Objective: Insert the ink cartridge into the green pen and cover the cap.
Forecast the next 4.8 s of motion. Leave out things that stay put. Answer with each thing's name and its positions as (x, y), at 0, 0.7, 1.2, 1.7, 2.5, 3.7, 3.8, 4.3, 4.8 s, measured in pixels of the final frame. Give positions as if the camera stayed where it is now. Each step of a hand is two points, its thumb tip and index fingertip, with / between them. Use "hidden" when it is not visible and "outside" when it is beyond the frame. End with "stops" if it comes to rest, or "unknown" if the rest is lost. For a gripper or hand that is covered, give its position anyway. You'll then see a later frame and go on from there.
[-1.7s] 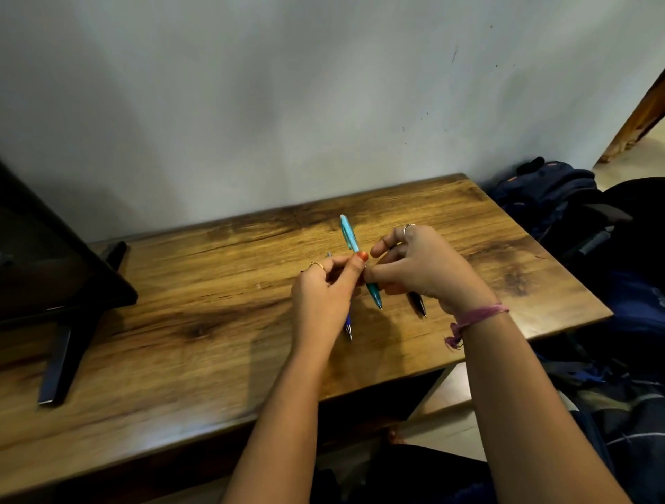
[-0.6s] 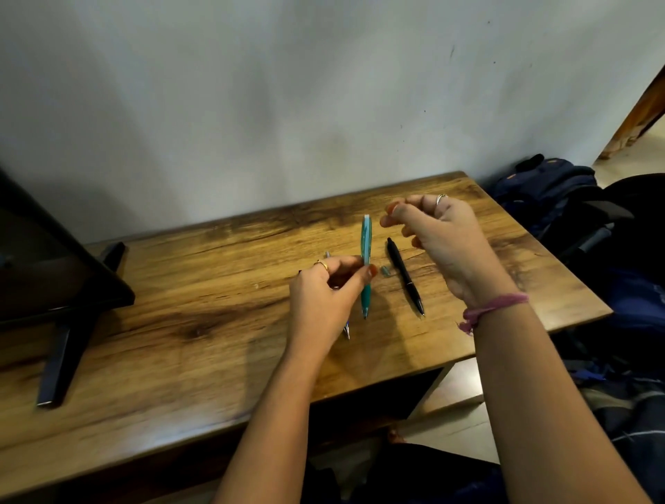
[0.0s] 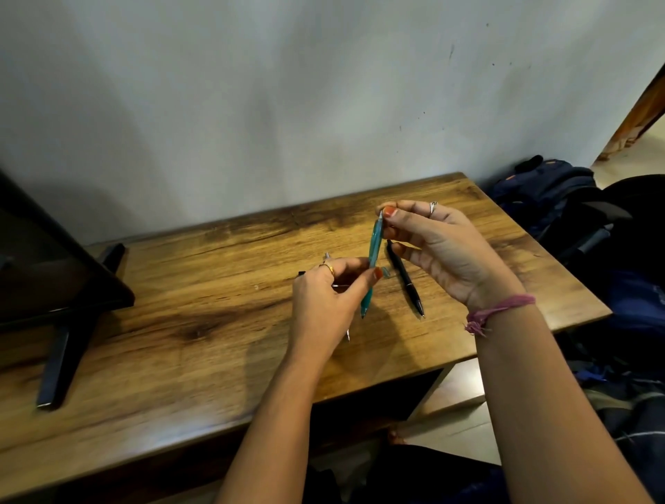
green pen: (371, 266) (380, 274) (377, 272) (370, 267) (378, 268) (386, 262) (385, 260) (412, 209) (434, 207)
small translucent green pen cap: (387, 272) hidden hidden hidden (391, 203) (392, 203) (389, 200) (437, 156) (480, 161)
left hand: (376, 271)/(375, 254) (381, 273)/(385, 265) (381, 269)/(378, 260) (375, 263)/(373, 256) (380, 271)/(377, 260) (387, 262)/(388, 250) (386, 260)/(387, 247) (307, 238)/(320, 243) (275, 241)/(290, 244)
right hand: (388, 216)/(378, 210) (391, 218)/(382, 215) (400, 218)/(389, 210) (389, 258)/(381, 253) (396, 208)/(390, 192) (397, 223)/(384, 199) (390, 235)/(370, 224) (421, 185)/(404, 179) (487, 160)/(449, 210)

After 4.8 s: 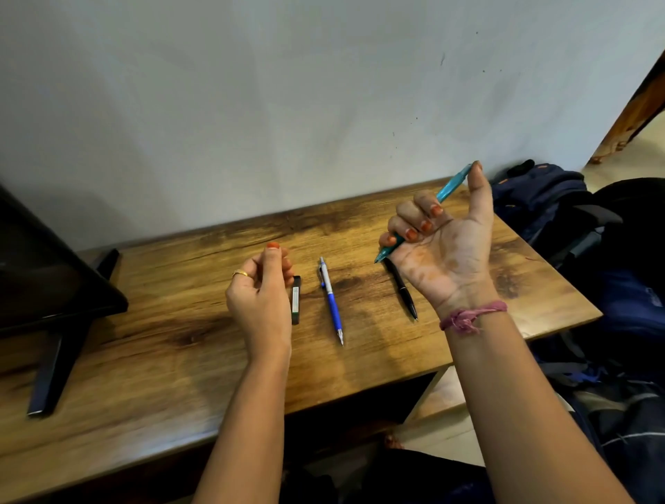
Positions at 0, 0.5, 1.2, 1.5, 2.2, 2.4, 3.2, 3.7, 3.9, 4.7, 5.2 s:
green pen: (425, 212) (427, 212) (424, 214) (418, 213) (415, 212) (415, 209) (415, 212) (421, 209) (419, 213) (433, 213) (449, 217)
small translucent green pen cap: (469, 167) (477, 169) (469, 171) (460, 170) (458, 166) (457, 162) (459, 167) (467, 163) (466, 168) (471, 164) (495, 171)
right hand: (476, 166)/(439, 215) (479, 171)/(441, 216) (475, 171)/(439, 218) (467, 168)/(435, 217) (462, 166)/(430, 216) (461, 166)/(429, 218) (462, 166)/(431, 215) (469, 164)/(436, 214) (469, 168)/(437, 214) (481, 163)/(446, 206) (506, 165)/(473, 220)

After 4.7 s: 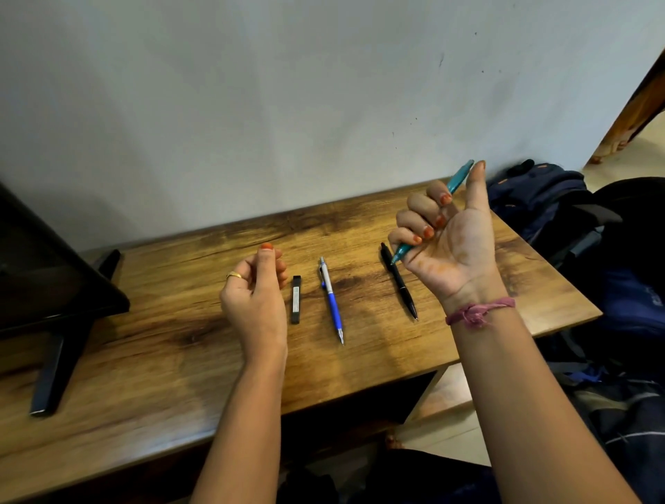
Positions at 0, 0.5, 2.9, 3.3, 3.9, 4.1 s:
green pen: (432, 212) (454, 218) hidden (427, 210) (366, 242) (368, 274)
small translucent green pen cap: (470, 163) (494, 170) hidden (458, 164) (377, 187) (364, 231)
right hand: (480, 162)/(445, 206) (505, 164)/(472, 219) unknown

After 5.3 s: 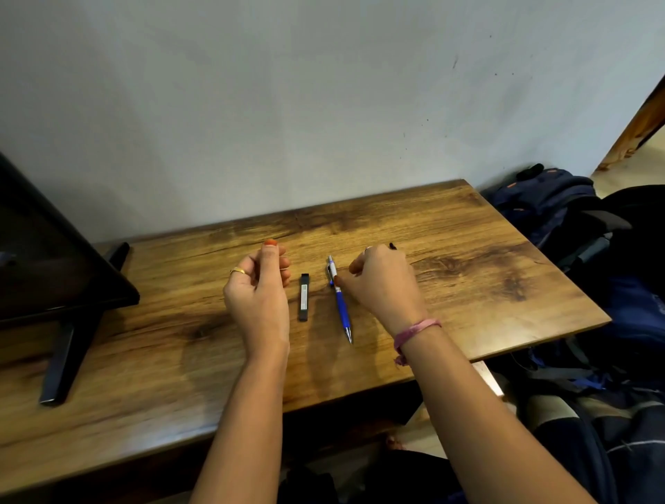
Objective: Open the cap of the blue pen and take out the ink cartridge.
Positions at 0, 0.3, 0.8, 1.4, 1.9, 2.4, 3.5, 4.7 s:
blue and silver pen: (341, 299) (344, 299) (346, 299) (340, 267) (342, 256) (355, 263) (324, 262) (335, 260)
small silver pen cap: (330, 259) (331, 259) (336, 259) (331, 217) (350, 201) (366, 204) hidden (355, 276)
tiny white eraser plug: hidden hidden hidden hidden hidden hidden (326, 206) (341, 204)
left hand: (266, 243)/(281, 247) (265, 243)/(280, 247) (266, 242)/(280, 247) (308, 252)/(316, 261) (352, 280)/(340, 265) (365, 289)/(350, 279) (334, 283)/(323, 273) (341, 281)/(332, 270)
right hand: (340, 272)/(354, 274) (342, 284)/(346, 280) (343, 285)/(347, 278) (333, 265)/(338, 257) (345, 222)/(338, 220) (363, 214)/(351, 215) (390, 214)/(374, 207) (360, 217)/(353, 218)

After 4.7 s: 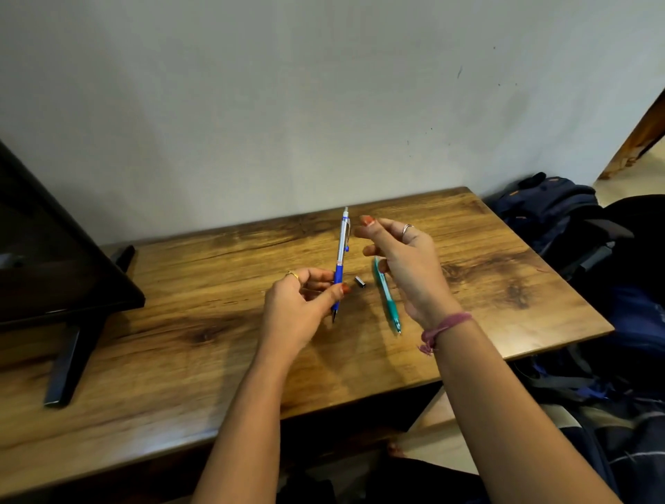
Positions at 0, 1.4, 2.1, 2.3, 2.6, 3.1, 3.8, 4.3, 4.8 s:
blue and silver pen: (340, 265) (328, 261) (347, 264) (355, 280) (350, 301) stops
tiny white eraser plug: (346, 210) hidden hidden hidden hidden hidden (367, 292) stops
slim refill case with white label: (309, 304) (309, 304) (309, 304) (309, 304) (309, 304) (313, 299) (327, 275) (314, 264) (309, 256)
small black refill case cap: (309, 282) (309, 282) (309, 282) (309, 282) (309, 282) (314, 284) (338, 255) (339, 262) (322, 325)
left hand: (345, 286)/(336, 275) (334, 278)/(327, 269) (355, 287)/(341, 273) (293, 266)/(292, 267) (290, 274)/(291, 274) (318, 300)/(309, 295) (330, 280)/(323, 266) (315, 272)/(311, 258) (303, 266)/(300, 249)
right hand: (365, 223)/(358, 224) (372, 281)/(364, 278) (337, 272)/(339, 268) (342, 285)/(349, 281) (341, 301)/(353, 297) (345, 283)/(356, 289) (341, 247)/(336, 250) (340, 254)/(335, 257) (317, 293)/(315, 292)

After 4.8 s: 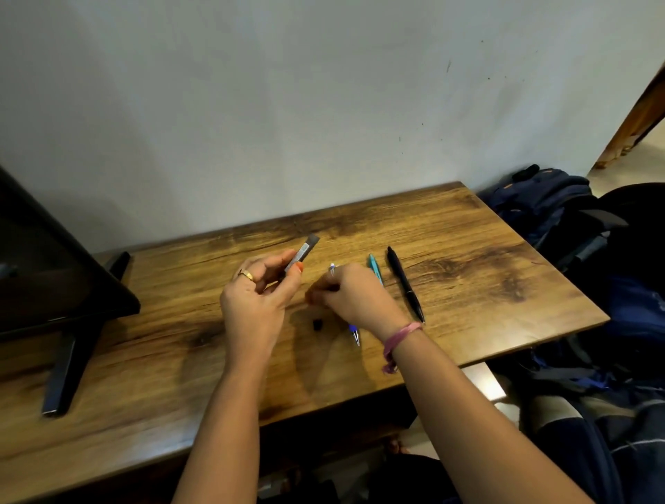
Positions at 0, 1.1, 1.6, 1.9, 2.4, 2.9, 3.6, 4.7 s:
slim refill case with white label: (299, 257) (326, 273) (328, 275) (329, 275) (325, 273) (329, 272) (323, 269) hidden
left hand: (296, 266)/(293, 250) (323, 279)/(322, 248) (324, 285)/(328, 256) (325, 285)/(328, 257) (323, 281)/(316, 251) (327, 283)/(319, 250) (327, 268)/(334, 252) (322, 252)/(328, 251)
right hand: (312, 293)/(311, 292) (349, 279)/(337, 270) (349, 281)/(338, 271) (351, 278)/(340, 269) (347, 252)/(348, 235) (348, 239)/(344, 222) (336, 247)/(332, 232) (333, 253)/(327, 252)

